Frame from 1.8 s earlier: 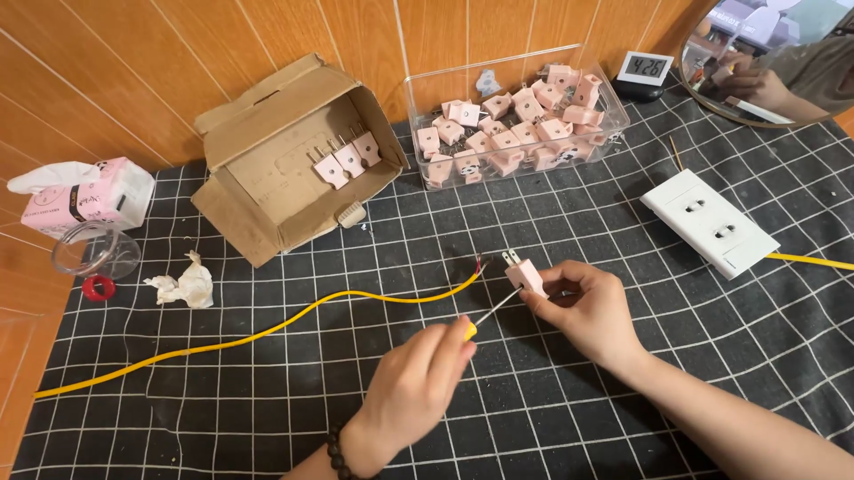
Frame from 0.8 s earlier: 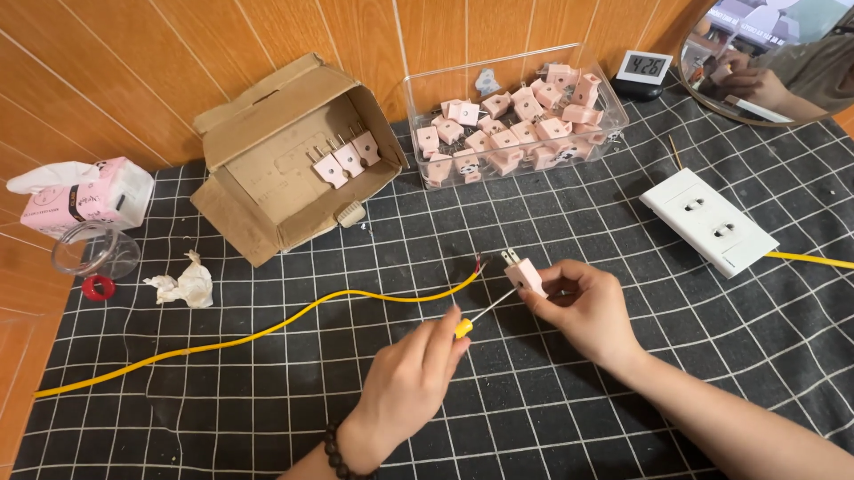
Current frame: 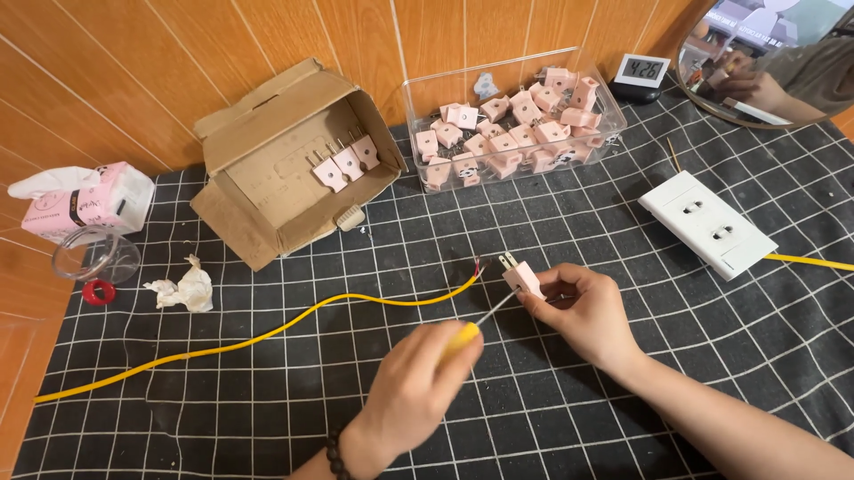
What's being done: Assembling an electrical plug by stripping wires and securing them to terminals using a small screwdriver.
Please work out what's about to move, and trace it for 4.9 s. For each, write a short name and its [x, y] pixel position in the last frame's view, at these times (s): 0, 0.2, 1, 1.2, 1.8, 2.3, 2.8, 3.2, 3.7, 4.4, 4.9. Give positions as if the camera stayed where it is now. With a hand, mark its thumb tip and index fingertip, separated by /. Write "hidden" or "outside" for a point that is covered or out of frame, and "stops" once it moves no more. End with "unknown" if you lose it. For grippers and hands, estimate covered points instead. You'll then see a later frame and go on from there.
yellow-handled screwdriver: [472, 329] [464, 324] [462, 319] [467, 324] [460, 320] [459, 320] [466, 319] [467, 325] [458, 317] [473, 335] [454, 326]
pink plug: [522, 280] [521, 279] [524, 274] [521, 278] [522, 277] [525, 274] [528, 266] [508, 300] [539, 251] [533, 270] [505, 307]
left hand: [474, 353]/[469, 333] [471, 347]/[449, 301] [453, 341]/[445, 297] [458, 339]/[463, 314] [454, 332]/[461, 313] [447, 326]/[462, 317] [454, 330]/[462, 303] [455, 335]/[464, 327] [445, 330]/[474, 319] [455, 331]/[494, 355] [444, 330]/[453, 318]
right hand: [522, 297]/[528, 290] [521, 297]/[526, 291] [526, 293]/[532, 282] [522, 298]/[529, 289] [524, 298]/[533, 292] [528, 294]/[537, 279] [527, 288]/[531, 273] [506, 321]/[514, 315] [538, 273]/[535, 254] [530, 293]/[539, 275] [509, 335]/[512, 318]

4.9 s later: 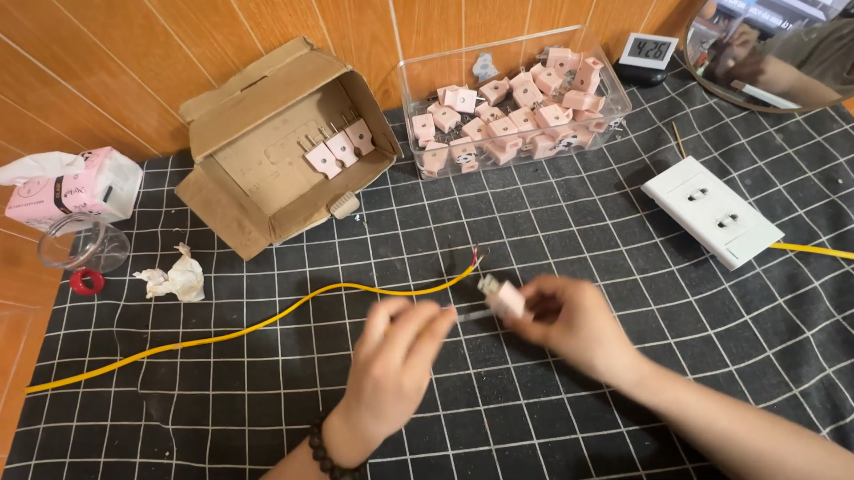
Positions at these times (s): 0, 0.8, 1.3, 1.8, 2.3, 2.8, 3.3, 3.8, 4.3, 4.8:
yellow-handled screwdriver: [451, 317] [473, 324] [461, 308] [454, 316] [464, 314] stops
pink plug: [503, 299] [539, 257] [512, 284] [500, 328] [310, 180] [305, 171] stops
pink plug body: [434, 156] [434, 156] [434, 156] [434, 156] [434, 156] [434, 156] [464, 190] [497, 228] [535, 271] [531, 266]
yellow cable with stripped end: [268, 321] [268, 321] [268, 321] [268, 321] [268, 321] [268, 321] [268, 321] [268, 321] [280, 319] [249, 291]
left hand: [439, 323]/[448, 311] [447, 323]/[492, 337] [444, 314]/[456, 305] [482, 347]/[473, 304] [322, 191]/[313, 173] [301, 183]/[277, 129] [426, 134]/[448, 148] [444, 142]/[439, 143] [536, 268]/[522, 260] [438, 298]/[424, 257]
right hand: [507, 327]/[510, 309] [534, 277]/[550, 266] [512, 304]/[521, 297] [499, 339]/[502, 315] [499, 342]/[530, 354] [500, 334]/[540, 346] [515, 331]/[566, 342] [504, 326]/[556, 334] [528, 289]/[493, 276] [533, 264]/[511, 257]

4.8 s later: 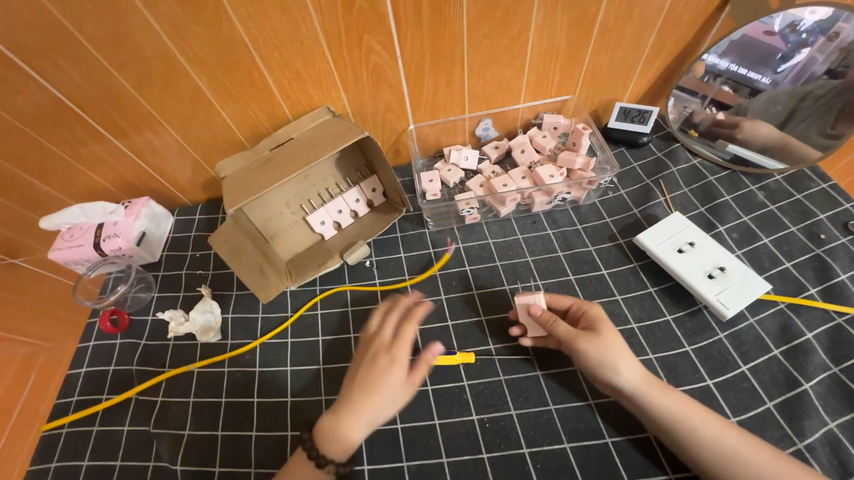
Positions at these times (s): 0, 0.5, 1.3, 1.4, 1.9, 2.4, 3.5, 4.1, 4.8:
yellow-handled screwdriver: [468, 357] [418, 323] [447, 348] [449, 350] [449, 349] [448, 350] [456, 361] [455, 346] [440, 361]
pink plug body: [531, 313] [530, 301] [534, 308] [534, 311] [529, 304] [529, 304] [532, 317] [530, 306] [515, 326]
left hand: [442, 344]/[430, 303] [402, 327]/[415, 319] [437, 359]/[439, 342] [441, 361]/[442, 344] [443, 359]/[444, 343] [441, 362]/[438, 341] [435, 346]/[457, 368] [450, 364]/[447, 330] [415, 340]/[436, 344]
right hand: [533, 312]/[512, 304] [549, 297]/[516, 292] [541, 322]/[520, 291] [534, 331]/[513, 308] [533, 310]/[509, 309] [539, 315]/[528, 311] [529, 347]/[540, 326] [529, 332]/[543, 311] [514, 352]/[524, 334]

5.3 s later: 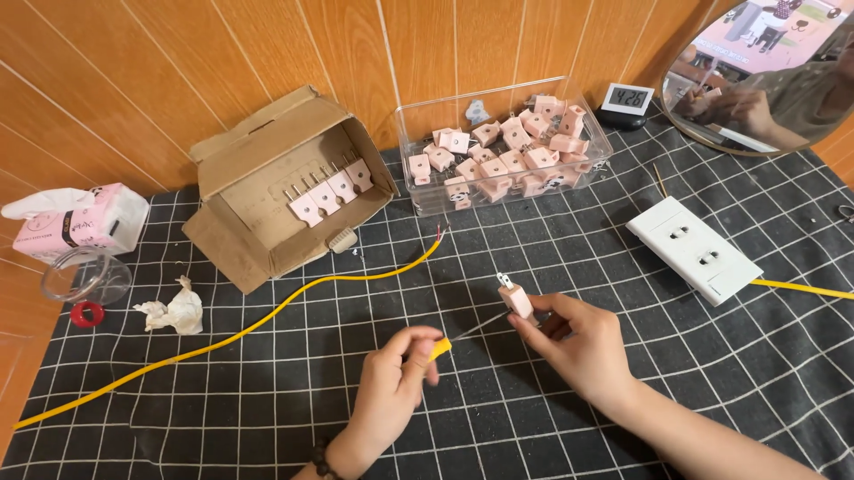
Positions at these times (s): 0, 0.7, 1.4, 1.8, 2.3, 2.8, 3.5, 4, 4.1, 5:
yellow-handled screwdriver: [444, 344] [439, 334] [442, 338] [445, 337] [438, 335] [435, 327] [435, 331] [436, 336] [439, 339] [443, 344]
left hand: [428, 344]/[443, 341] [424, 339]/[439, 330] [433, 352]/[443, 329] [442, 354]/[447, 324] [414, 336]/[433, 326] [426, 343]/[435, 318] [426, 337]/[433, 327] [425, 336]/[437, 333] [429, 339]/[439, 336] [433, 348]/[443, 339]
right hand: [516, 323]/[523, 307] [514, 324]/[520, 311] [517, 320]/[523, 308] [519, 318]/[526, 302] [525, 320]/[523, 295] [523, 316]/[520, 284] [519, 317]/[513, 285] [529, 311]/[516, 285] [532, 308]/[519, 284] [516, 325]/[506, 292]

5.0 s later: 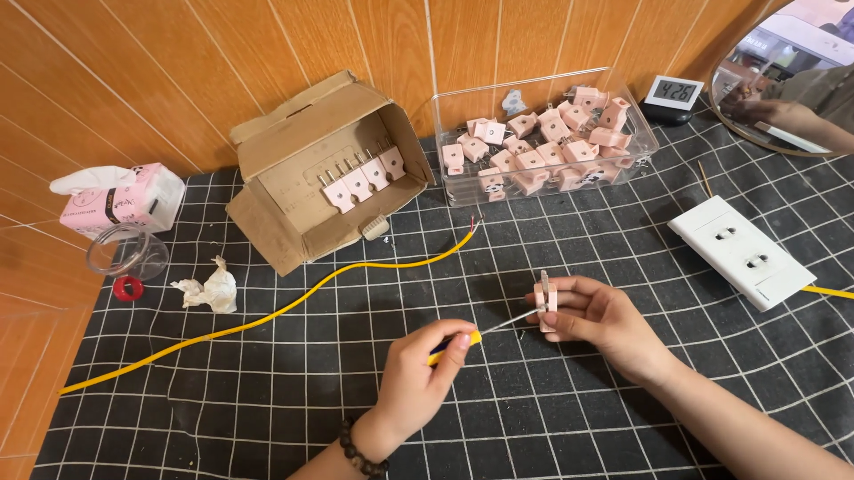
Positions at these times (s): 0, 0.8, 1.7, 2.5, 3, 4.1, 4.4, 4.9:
yellow-handled screwdriver: [475, 336] [463, 327] stops
pink plug body: [548, 305] [572, 295] [560, 319] [634, 253] [615, 246] [586, 258] [590, 254] [597, 255]
pink plug casing half: hidden [505, 329] [527, 326] [586, 269] stops
left hand: [465, 339]/[475, 331] [451, 329]/[461, 322] [446, 328]/[458, 324] [447, 328]/[461, 325] [448, 330]/[460, 326] stops
right hand: [547, 321]/[537, 287] [560, 303]/[542, 274] [525, 359]/[536, 305] [599, 255]/[626, 234] [608, 251]/[601, 238] [578, 288]/[577, 265] [591, 281]/[586, 268] [543, 330]/[535, 315]

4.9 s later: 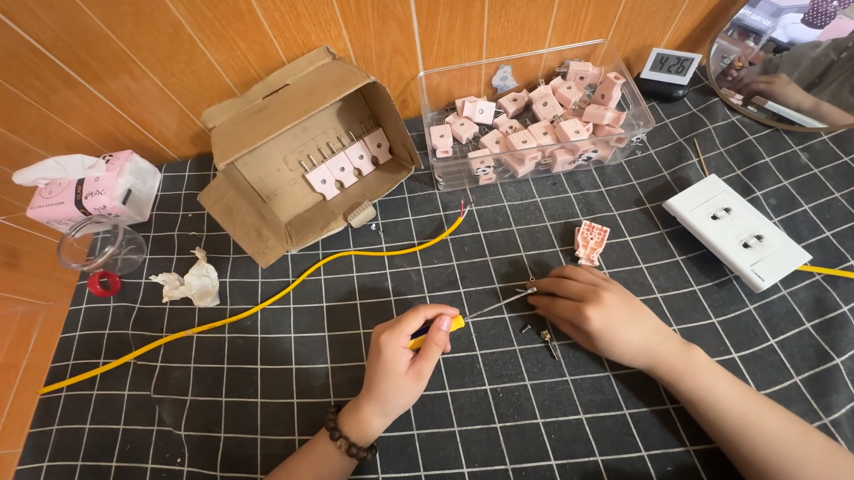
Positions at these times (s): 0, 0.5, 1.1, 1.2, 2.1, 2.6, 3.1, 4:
metal plug prong: [530, 289] [550, 287] [551, 287] [552, 289] [554, 300] [554, 294] stops
left hand: [445, 323]/[457, 317] [454, 328]/[459, 311] [460, 329]/[467, 315] [458, 329]/[467, 319] [447, 328]/[459, 325] [456, 328]/[462, 317] stops
right hand: [538, 316]/[530, 301] [561, 291]/[552, 278] [560, 292]/[548, 286] [561, 293]/[550, 287] [557, 308]/[548, 301] [556, 304]/[549, 294] stops

